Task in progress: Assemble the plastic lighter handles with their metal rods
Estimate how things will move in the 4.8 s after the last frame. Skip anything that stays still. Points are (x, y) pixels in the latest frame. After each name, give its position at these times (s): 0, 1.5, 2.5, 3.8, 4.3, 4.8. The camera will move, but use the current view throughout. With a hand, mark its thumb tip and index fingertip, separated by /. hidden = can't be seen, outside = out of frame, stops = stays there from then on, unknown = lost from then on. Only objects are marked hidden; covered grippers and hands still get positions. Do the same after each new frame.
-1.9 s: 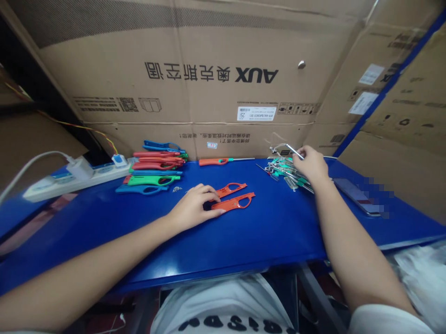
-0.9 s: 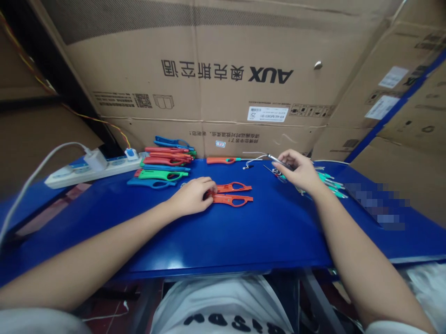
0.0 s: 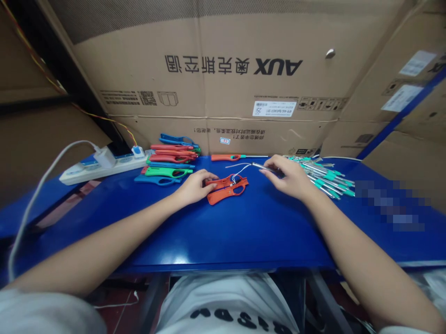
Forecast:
orange lighter handle half: (227, 192) (242, 211) (240, 201) (234, 194) stops
orange lighter handle half: (220, 183) (236, 193) (239, 189) (234, 182) stops
metal rod with green tip and wires: (268, 170) (273, 168) (274, 167) (262, 187) (264, 190) (266, 193)
left hand: (215, 184)/(218, 180) (231, 215)/(242, 207) (231, 203)/(231, 195) (226, 182)/(227, 180) (226, 190)/(232, 188) (229, 192)/(233, 191)
right hand: (263, 172)/(264, 172) (267, 168)/(269, 169) (267, 168)/(270, 169) (257, 189)/(255, 192) (260, 191)/(263, 191) (264, 195)/(265, 195)

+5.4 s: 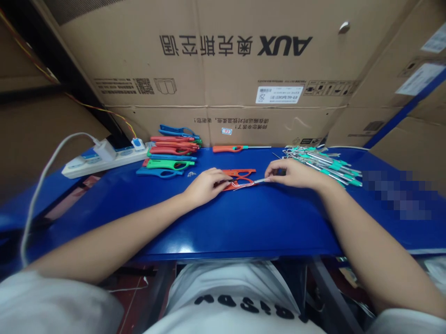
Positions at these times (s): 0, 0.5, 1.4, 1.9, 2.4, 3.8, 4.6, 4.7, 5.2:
metal rod with green tip and wires: (269, 179) (269, 175) (268, 183) (269, 186) (269, 187) (259, 188) stops
right hand: (266, 180)/(267, 180) (266, 176)/(268, 177) (270, 181)/(270, 186) (273, 183)/(271, 189) (274, 184)/(272, 190) (248, 193)/(249, 192) stops

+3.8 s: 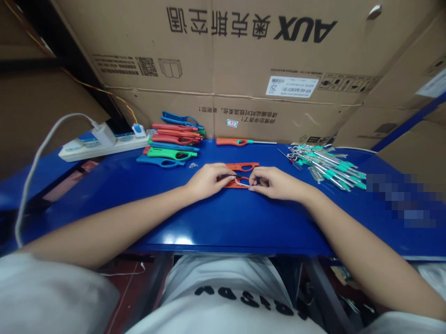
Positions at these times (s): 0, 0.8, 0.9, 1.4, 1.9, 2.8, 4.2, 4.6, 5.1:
left hand: (234, 178)/(238, 177) (237, 179)/(239, 180) (237, 179)/(239, 180) (236, 178)/(235, 181) (237, 181)/(234, 183) (227, 190)/(238, 180) (229, 187)/(234, 185) (236, 195)/(242, 184) (239, 197)/(244, 191)

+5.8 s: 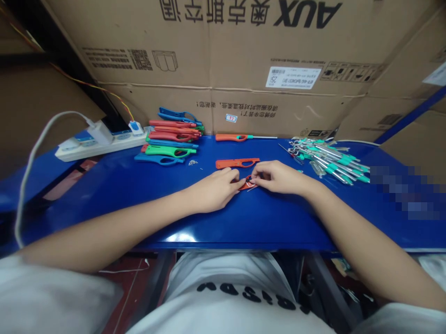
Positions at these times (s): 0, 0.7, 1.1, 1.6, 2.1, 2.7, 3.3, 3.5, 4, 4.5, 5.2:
left hand: (240, 191)/(245, 186) (235, 192)/(248, 183) (234, 193)/(250, 186) (239, 193)/(244, 191) (239, 200)/(243, 195) (239, 199)/(241, 194) (239, 198)/(242, 193) (239, 198)/(241, 194) (238, 197)/(247, 191) stops
right hand: (253, 181)/(254, 183) (251, 181)/(252, 183) (259, 187)/(257, 183) (258, 189)/(253, 187) (255, 189)/(252, 190) (255, 189)/(246, 190) (255, 193)/(251, 188) stops

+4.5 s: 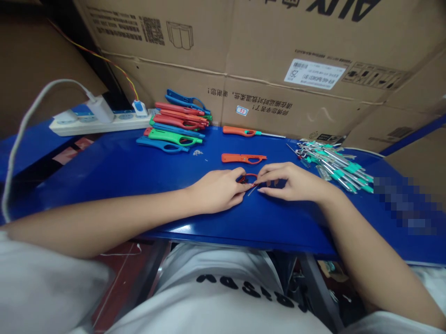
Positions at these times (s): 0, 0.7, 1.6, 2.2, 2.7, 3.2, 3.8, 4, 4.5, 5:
metal rod with green tip and wires: (272, 182) (273, 182) (276, 178) (286, 177) stops
left hand: (243, 194)/(252, 188) (243, 194)/(253, 187) (243, 189)/(247, 187) (242, 183)/(248, 178) (240, 179)/(249, 177) (238, 179)/(248, 177) (243, 181)/(253, 172) (244, 181)/(252, 175) stops
right hand: (262, 191)/(254, 188) (264, 189)/(257, 189) (267, 189)/(258, 186) (313, 161)/(308, 156) (316, 163)/(308, 157) (312, 163)/(309, 156) (311, 158)/(311, 155) (312, 155)/(312, 154) (315, 157)/(316, 160) unknown

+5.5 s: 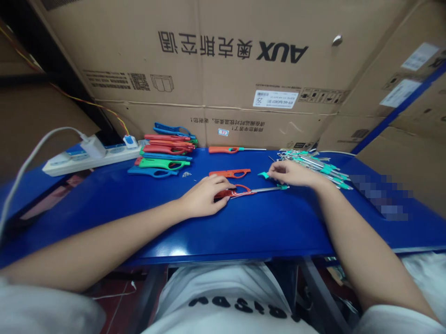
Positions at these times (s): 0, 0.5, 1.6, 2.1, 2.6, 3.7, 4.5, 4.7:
metal rod with green tip and wires: (269, 189) (268, 190) (262, 188) (256, 190) hidden hidden (258, 187) (259, 187)
small green plastic trigger: (264, 174) (264, 173) (240, 190) (236, 190) stops
right hand: (267, 175)/(272, 178) (260, 176)/(261, 175) (249, 191)/(249, 193) (244, 191)/(246, 195) (246, 193)/(246, 199) (247, 190)/(244, 195) stops

